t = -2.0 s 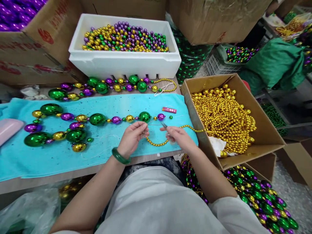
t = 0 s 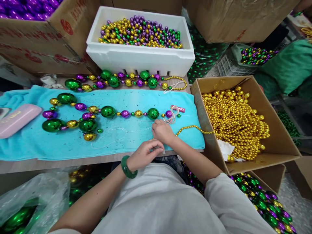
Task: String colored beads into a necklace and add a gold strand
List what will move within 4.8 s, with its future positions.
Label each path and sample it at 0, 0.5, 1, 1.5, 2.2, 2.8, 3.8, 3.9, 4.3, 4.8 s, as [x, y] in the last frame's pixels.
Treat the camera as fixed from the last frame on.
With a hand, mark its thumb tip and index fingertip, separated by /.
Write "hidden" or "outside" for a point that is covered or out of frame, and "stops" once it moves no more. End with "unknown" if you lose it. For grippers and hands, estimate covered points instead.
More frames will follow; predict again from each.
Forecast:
small gold bead strand: [178, 133] [178, 133] [174, 138] [177, 136] [178, 134] [179, 131] [173, 136] [174, 135] [165, 142] [168, 141]
clear nylon thread: [136, 144] [135, 143] [157, 127] [194, 142] [151, 133] [154, 130] [149, 131] [150, 130] [152, 128] [156, 124]
left hand: [163, 148]/[163, 152] [161, 147]/[162, 152] [159, 143]/[160, 146] [157, 137]/[156, 139] [153, 131]/[154, 131] [151, 127]/[152, 128] stops
right hand: [153, 130]/[153, 130] [152, 128]/[152, 129] [168, 101]/[169, 105] [246, 154]/[248, 156] [151, 136]/[152, 136] [159, 132]/[161, 135] [147, 134]/[148, 137] [149, 133]/[149, 133] [151, 127]/[153, 130] [162, 119]/[162, 122]

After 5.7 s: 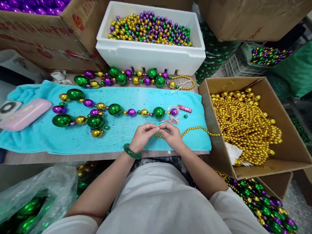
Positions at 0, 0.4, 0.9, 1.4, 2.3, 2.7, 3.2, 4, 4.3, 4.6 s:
small gold bead strand: [182, 135] [185, 133] [185, 133] [184, 135] [183, 135] [185, 133] [177, 140] [184, 135] stops
clear nylon thread: [159, 128] [160, 127] [160, 127] [158, 123] [157, 124] [160, 125] [164, 122] [162, 126] stops
left hand: [160, 129]/[159, 130] [160, 129]/[159, 130] [158, 128]/[159, 130] [156, 124]/[156, 125] [158, 125]/[157, 126] [161, 127]/[159, 128] stops
right hand: [159, 130]/[158, 129] [164, 127]/[158, 126] [161, 126]/[160, 129] [161, 125]/[160, 127] [158, 125]/[158, 125] [161, 126]/[157, 120] [171, 118]/[169, 118] [163, 128]/[161, 132] [162, 127]/[161, 129] [160, 129]/[160, 130]

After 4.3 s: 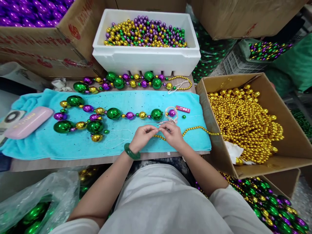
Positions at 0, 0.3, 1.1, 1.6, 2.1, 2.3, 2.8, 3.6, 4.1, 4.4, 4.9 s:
left hand: [159, 130]/[159, 132] [159, 129]/[158, 131] [159, 130]/[157, 133] [156, 130]/[158, 133] [154, 131]/[156, 130] [154, 128]/[156, 128] [155, 126]/[154, 126] [157, 129]/[159, 132] [157, 133]/[158, 134] [158, 130]/[158, 130] [160, 133]/[159, 133]

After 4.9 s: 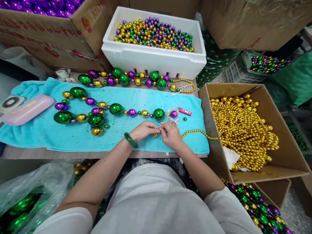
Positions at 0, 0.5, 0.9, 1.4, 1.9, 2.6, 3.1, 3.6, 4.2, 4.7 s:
small gold bead strand: [183, 136] [184, 135] [183, 136] [183, 136] [184, 134] [171, 137] [168, 133] [164, 135] [164, 136] [166, 134]
clear nylon thread: [160, 129] [160, 127] [159, 125] [158, 125] [160, 125] [140, 130] [134, 131] [131, 132] stops
left hand: [161, 133]/[160, 132] [160, 129]/[159, 131] [158, 127]/[159, 127] [157, 124]/[157, 127] [157, 125]/[156, 128] [142, 128]/[141, 127] [133, 133]/[131, 133] [131, 133]/[129, 134] [130, 134]/[128, 136] [129, 133]/[128, 135]
right hand: [161, 129]/[159, 130] [162, 127]/[159, 130] [159, 126]/[159, 129] [160, 126]/[157, 126] [165, 124]/[164, 124] [193, 131]/[188, 128] [193, 132]/[189, 129] [191, 135]/[190, 133] [192, 133]/[188, 134] [190, 135]/[192, 133]

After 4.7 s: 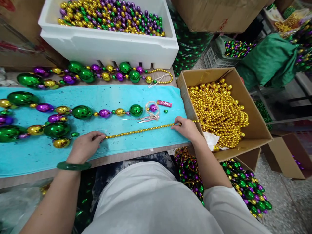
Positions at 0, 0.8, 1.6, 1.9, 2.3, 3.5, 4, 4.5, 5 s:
small gold bead strand: [142, 131] [116, 139] [119, 145] [107, 138] [107, 138] [107, 138] [107, 138] [123, 134] [126, 135]
clear nylon thread: [106, 137] [174, 128] [183, 115] [178, 118] [151, 129] [172, 122] [168, 121] [169, 128] [171, 127]
left hand: [104, 137]/[105, 139] [173, 129]/[172, 133] [148, 127]/[147, 131] [146, 128]/[147, 132] [150, 129]/[149, 132] [98, 136]/[103, 127] [84, 133]/[82, 135] [55, 139]/[51, 142] [90, 142]/[96, 135]
right hand: [172, 127]/[174, 124] [176, 128]/[176, 129] [218, 105]/[218, 107] [209, 112]/[208, 109] [151, 130]/[151, 131] [177, 117]/[179, 117] [184, 115]/[185, 117] [176, 116]/[179, 118] [174, 118]/[176, 119]

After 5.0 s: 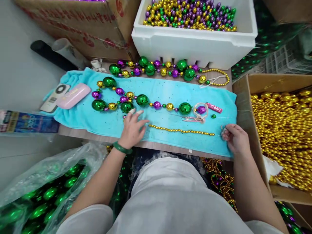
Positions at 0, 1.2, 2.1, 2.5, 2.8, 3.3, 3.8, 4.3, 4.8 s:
small gold bead strand: [181, 131] [181, 131] [186, 131] [189, 132] [190, 132] [178, 131] [179, 131] [182, 131] [183, 131]
left hand: [145, 126]/[149, 122] [150, 127]/[151, 126] [161, 130]/[163, 127] [158, 130]/[161, 125] [163, 130]/[165, 129] [172, 133]/[173, 130] [177, 133]/[177, 129] [180, 133]/[182, 129] [185, 134]/[185, 129]

